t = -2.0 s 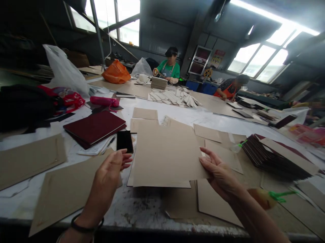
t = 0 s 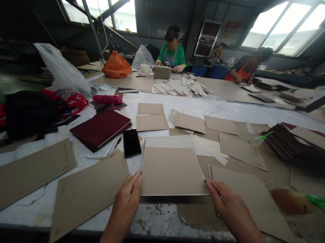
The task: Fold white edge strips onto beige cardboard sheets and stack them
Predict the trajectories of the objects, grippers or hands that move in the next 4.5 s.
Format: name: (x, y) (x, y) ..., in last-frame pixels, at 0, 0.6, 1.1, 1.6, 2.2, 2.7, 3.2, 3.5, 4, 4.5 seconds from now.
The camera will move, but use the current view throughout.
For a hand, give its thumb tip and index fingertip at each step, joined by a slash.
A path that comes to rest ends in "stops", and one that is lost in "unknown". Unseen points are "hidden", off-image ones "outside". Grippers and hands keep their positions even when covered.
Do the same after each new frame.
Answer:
beige cardboard sheet: (173, 170) (170, 165) (173, 146) (175, 162) (170, 169) (171, 172) (219, 194) (245, 205) (238, 201) (238, 200)
white-faced cover board: (172, 165) (172, 165) (172, 165) (172, 165) (170, 165) (169, 168) (215, 189) (239, 200) (234, 196) (234, 195)
left hand: (141, 178)/(142, 170) (140, 181)/(139, 168) (136, 167)/(132, 151) (142, 180)/(139, 163) (145, 181)/(141, 171) (145, 181)/(137, 174) unknown
right hand: (207, 184)/(203, 184) (208, 178)/(205, 175) (215, 163)/(213, 164) (213, 175)/(210, 174) (203, 180)/(202, 179) (204, 184)/(206, 186) (283, 231)/(266, 219) (296, 240)/(284, 232) (286, 239)/(274, 222) (286, 240)/(274, 223)

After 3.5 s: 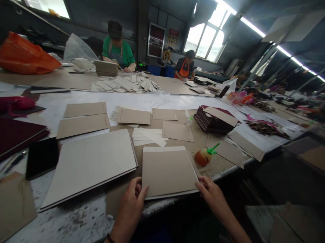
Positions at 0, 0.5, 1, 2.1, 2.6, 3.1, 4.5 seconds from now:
left hand: (146, 185)/(142, 180) (145, 195)/(141, 182) (145, 197)/(143, 182) (145, 196)/(143, 181) (146, 196)/(143, 181) (147, 193)/(143, 180) (143, 197)/(145, 190)

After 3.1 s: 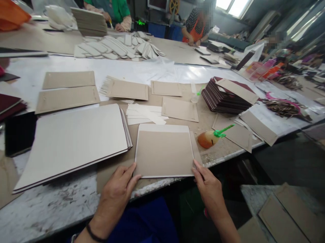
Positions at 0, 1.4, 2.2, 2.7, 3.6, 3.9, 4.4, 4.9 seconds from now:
left hand: (139, 177)/(136, 163) (136, 179)/(139, 172) (139, 178)/(138, 164) (142, 178)/(139, 165) (153, 172)/(154, 158) (154, 172)/(154, 158) (150, 180)/(153, 158) (146, 178)/(152, 161)
right hand: (194, 169)/(193, 161) (195, 169)/(192, 160) (194, 169)/(192, 160) (193, 169)/(191, 161) (196, 169)/(191, 161) (202, 169)/(195, 160) (193, 174)/(193, 161) (191, 166)/(194, 152)

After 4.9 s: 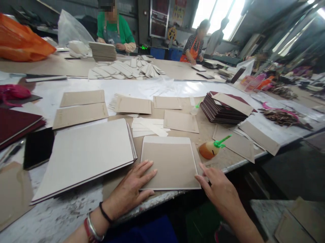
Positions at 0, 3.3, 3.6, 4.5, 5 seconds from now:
white-faced cover board: (169, 162) (168, 155) stops
beige cardboard sheet: (181, 122) (176, 120) (169, 119) hidden hidden
right hand: (194, 176)/(195, 163) (190, 116)/(192, 116) unknown

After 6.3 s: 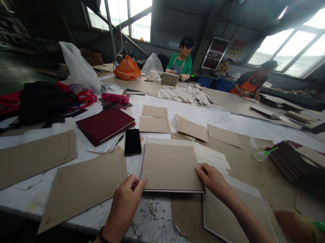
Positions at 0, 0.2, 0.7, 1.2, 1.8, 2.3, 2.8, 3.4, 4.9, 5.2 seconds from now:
left hand: (146, 179)/(140, 189) (145, 176)/(139, 188) (147, 178)/(139, 189) (147, 178)/(139, 188) (147, 175)/(140, 186) (146, 175)/(138, 186) (146, 176)/(137, 186) (147, 177)/(135, 186) (148, 181)/(153, 170) (149, 185)/(154, 170)

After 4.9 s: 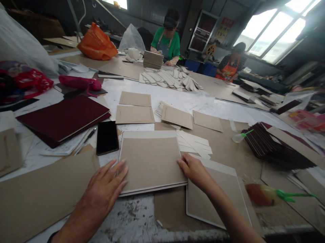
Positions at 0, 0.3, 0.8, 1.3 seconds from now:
left hand: (122, 184)/(128, 169) (124, 188)/(130, 170) (126, 189)/(129, 170) (127, 189)/(130, 170)
right hand: (179, 160)/(180, 164) (178, 160)/(182, 166) (174, 157)/(178, 158) (149, 159)/(152, 141)

